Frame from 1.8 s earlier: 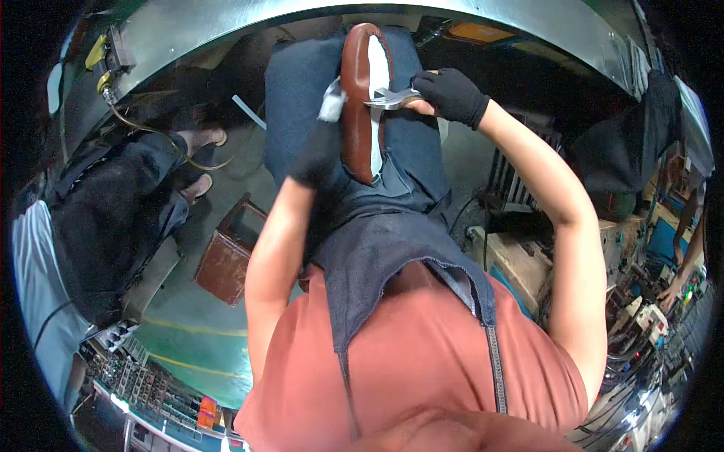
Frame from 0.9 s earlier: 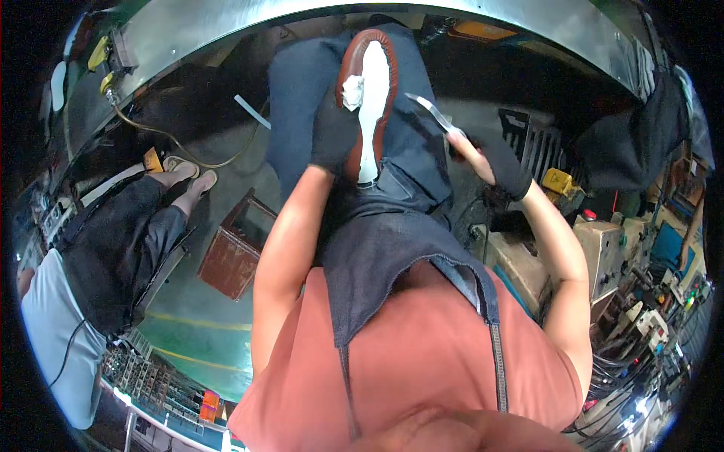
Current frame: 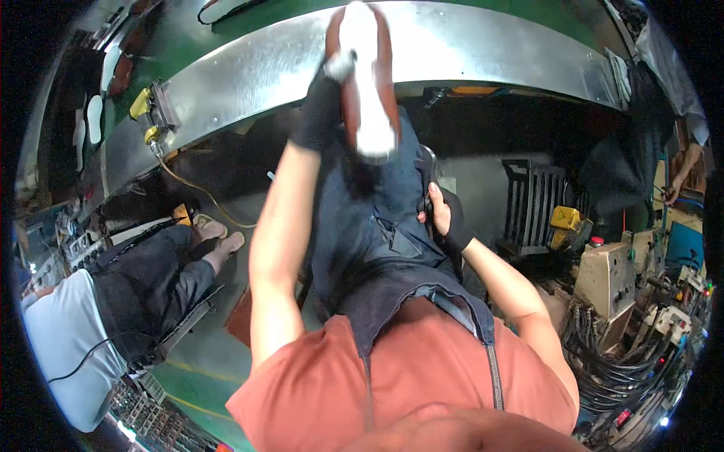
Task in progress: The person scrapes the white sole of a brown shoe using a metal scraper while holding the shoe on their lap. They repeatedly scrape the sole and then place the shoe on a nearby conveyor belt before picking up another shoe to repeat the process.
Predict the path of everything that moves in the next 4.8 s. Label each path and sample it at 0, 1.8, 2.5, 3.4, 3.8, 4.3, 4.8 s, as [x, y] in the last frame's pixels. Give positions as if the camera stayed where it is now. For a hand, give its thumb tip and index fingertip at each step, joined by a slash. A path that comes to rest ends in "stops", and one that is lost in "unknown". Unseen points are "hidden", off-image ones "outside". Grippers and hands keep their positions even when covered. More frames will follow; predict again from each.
metal lasting pliers: [430, 181] [418, 141] [391, 191] [416, 269] [416, 268] [426, 268] [412, 244]
brown shoe with white sole: [364, 81] outside hidden hidden hidden hidden hidden
brown shoe with white sole: hidden [277, 11] [380, 184] [376, 231] [379, 219] [383, 227] [368, 204]
left hand: [355, 69]/[359, 66] [254, 50]/[250, 38] [359, 127]/[385, 133] [368, 227]/[375, 201] [374, 203]/[382, 188] [357, 189]/[379, 184] [349, 172]/[371, 174]
right hand: [434, 184]/[424, 204] [419, 144]/[413, 165] [408, 191]/[381, 202] [413, 278]/[417, 258] [413, 275]/[418, 256] [419, 271]/[422, 251] [410, 244]/[412, 235]

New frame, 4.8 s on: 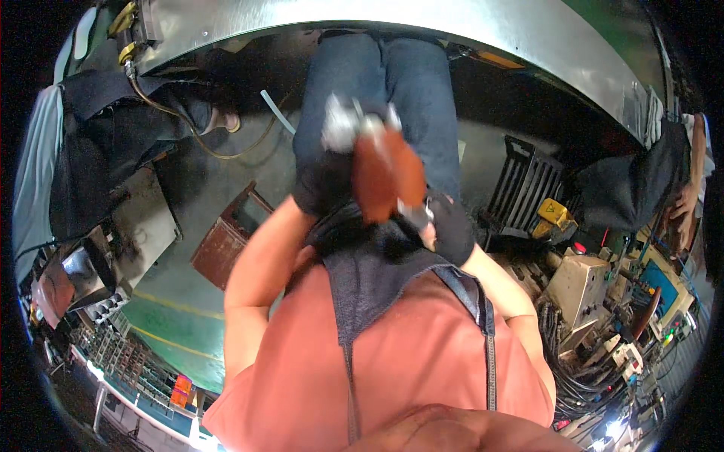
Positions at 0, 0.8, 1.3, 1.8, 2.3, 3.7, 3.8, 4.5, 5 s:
metal lasting pliers: [417, 217] [413, 119] [441, 119] [431, 155] [424, 145] [414, 153] [409, 145] [361, 228] [417, 119]
brown shoe with white sole: [386, 169] [398, 116] [395, 112] [395, 132] [405, 110] [414, 119] [408, 114] [382, 104] [397, 119]
left hand: [370, 126]/[395, 132] [402, 141]/[371, 106] [399, 108]/[374, 78] [368, 178]/[370, 162] [400, 160]/[379, 139] [410, 171]/[376, 125] [405, 166]/[375, 123] [368, 113]/[357, 91] [375, 104]/[388, 95]
right hand: [417, 218]/[418, 205] [432, 133]/[452, 131] [457, 133]/[483, 131] [441, 175]/[447, 188] [432, 166]/[435, 162] [431, 166]/[448, 163] [430, 160]/[447, 153] [397, 201]/[397, 192] [433, 139]/[448, 140]

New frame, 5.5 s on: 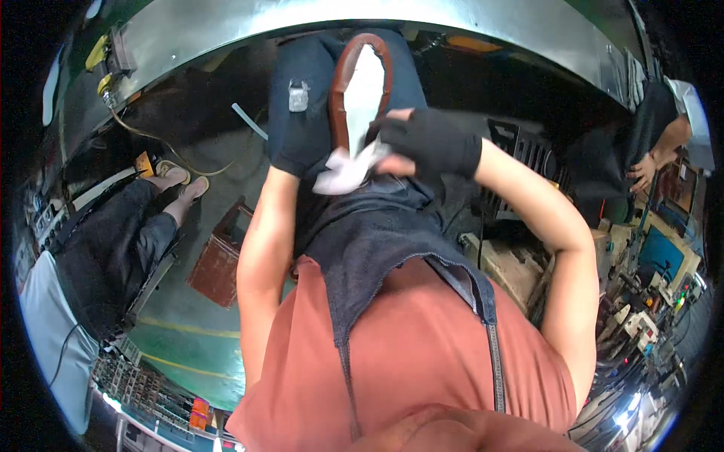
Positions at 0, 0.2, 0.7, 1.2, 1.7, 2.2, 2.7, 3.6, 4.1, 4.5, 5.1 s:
metal lasting pliers: [355, 167] [410, 133] [415, 104] [407, 137] [398, 84] [397, 79] [399, 83] [361, 105] [353, 111] [365, 128] [377, 181]
brown shoe with white sole: [361, 104] [357, 108] [358, 115] outside hidden hidden hidden hidden hidden hidden hidden
brown shoe with white sole: hidden hidden hidden hidden outside hidden hidden [331, 201] [348, 111] [348, 126] [317, 182]
left hand: [333, 111]/[332, 90] [327, 85]/[341, 83] [372, 140]/[344, 95] outside outside outside outside [342, 151]/[317, 105] [316, 27]/[341, 38] [303, 44]/[350, 50] [303, 114]/[322, 91]
right hand: [380, 169]/[391, 148] [421, 149]/[435, 155] [417, 129]/[415, 144] [408, 145]/[401, 167] [396, 79]/[398, 106] [398, 72]/[396, 96] [400, 81]/[398, 106] [377, 139]/[379, 145] [374, 121]/[345, 129] [385, 136]/[340, 147] [367, 195]/[367, 180]

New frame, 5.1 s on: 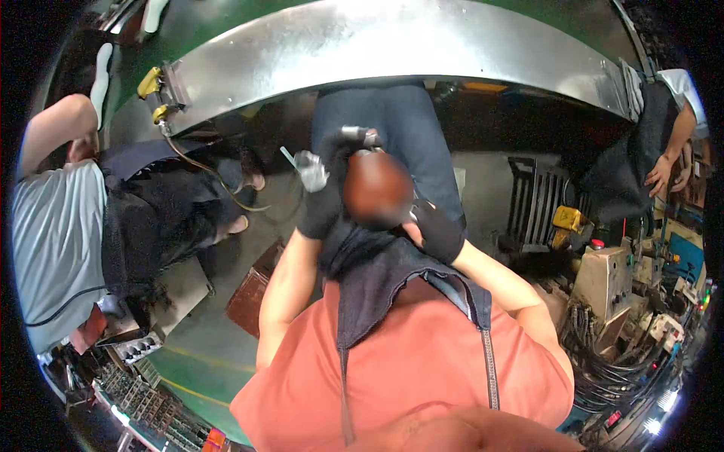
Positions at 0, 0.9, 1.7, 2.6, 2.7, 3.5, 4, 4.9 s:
metal lasting pliers: [409, 214] [427, 253] [415, 140] [421, 145] [423, 146] [436, 177] [426, 148] [423, 177]
brown shoe with white sole: [378, 188] [381, 181] [387, 152] [387, 144] [385, 143] [384, 162] [383, 151] [383, 154]
left hand: [352, 153]/[365, 136] [340, 163]/[384, 153] [369, 146]/[378, 142] [405, 167]/[376, 138] [405, 164]/[376, 134] [386, 199]/[375, 177] [410, 186]/[393, 163] [401, 198]/[381, 166]
right hand: [401, 226]/[401, 213] [424, 260]/[427, 240] [429, 151]/[416, 176] [431, 156]/[447, 151] [432, 155]/[448, 150] [445, 188]/[450, 203] [436, 170]/[446, 176] [437, 189]/[447, 189]

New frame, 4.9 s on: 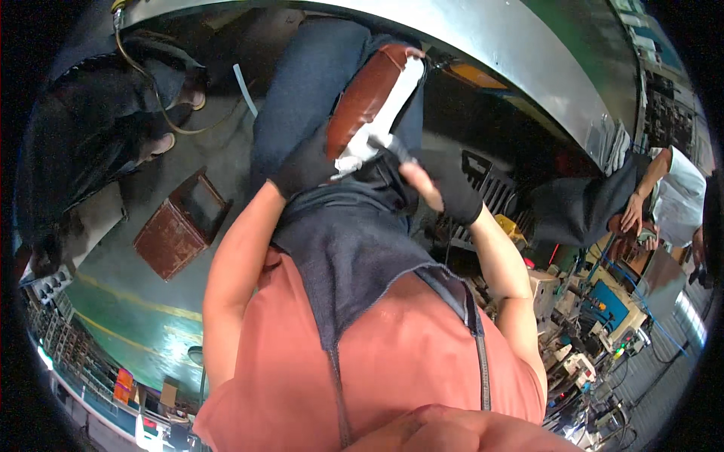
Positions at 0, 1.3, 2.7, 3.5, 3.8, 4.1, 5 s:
metal lasting pliers: [393, 147] [393, 145] [380, 152] [402, 107] [421, 112] [417, 135] [437, 145]
brown shoe with white sole: [376, 108] [380, 110] [377, 102] [371, 109] [388, 104] [375, 101] [332, 142]
left hand: [358, 162]/[346, 118] [349, 170]/[346, 132] [361, 151]/[348, 123] [375, 118]/[362, 80] [394, 99]/[390, 75] [388, 92]/[377, 55] [278, 162]/[266, 122]
right hand: [405, 166]/[415, 169] [402, 161]/[412, 171] [391, 159]/[402, 161] [418, 113]/[433, 104] [440, 126]/[455, 124] [445, 163]/[463, 152] [436, 163]/[415, 179]

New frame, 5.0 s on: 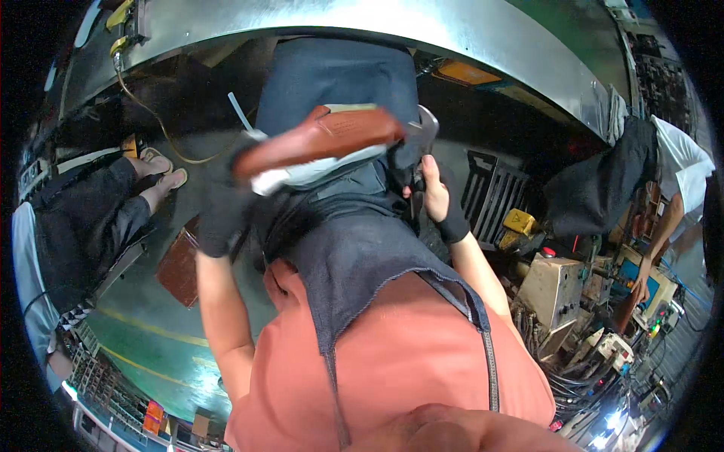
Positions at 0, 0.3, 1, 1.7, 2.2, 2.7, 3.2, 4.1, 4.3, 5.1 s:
metal lasting pliers: [424, 138] [425, 142] [377, 153] [391, 155] [408, 133] [378, 106] [402, 159] [394, 108] [389, 101] [392, 102]
brown shoe with white sole: [320, 147] [365, 104] [351, 109] [348, 113] [345, 116] [347, 119] [356, 107] outside stops
brown shoe with white sole: hidden hidden hidden hidden hidden hidden hidden outside outside [309, 140]
left hand: [273, 172]/[258, 136] [365, 130]/[345, 97] [349, 135]/[323, 111] [340, 101]/[337, 96] [322, 93]/[332, 91] [364, 135]/[345, 93] [365, 94]/[350, 66] outside outside [312, 152]/[306, 118]
right hand: [426, 154]/[409, 175] [432, 161]/[415, 178] [391, 152]/[411, 175] [411, 173]/[419, 176] [418, 147]/[422, 169] [390, 124]/[397, 144] [410, 163]/[385, 188] [399, 103]/[383, 132] [395, 97]/[381, 131] [394, 128]/[378, 132]

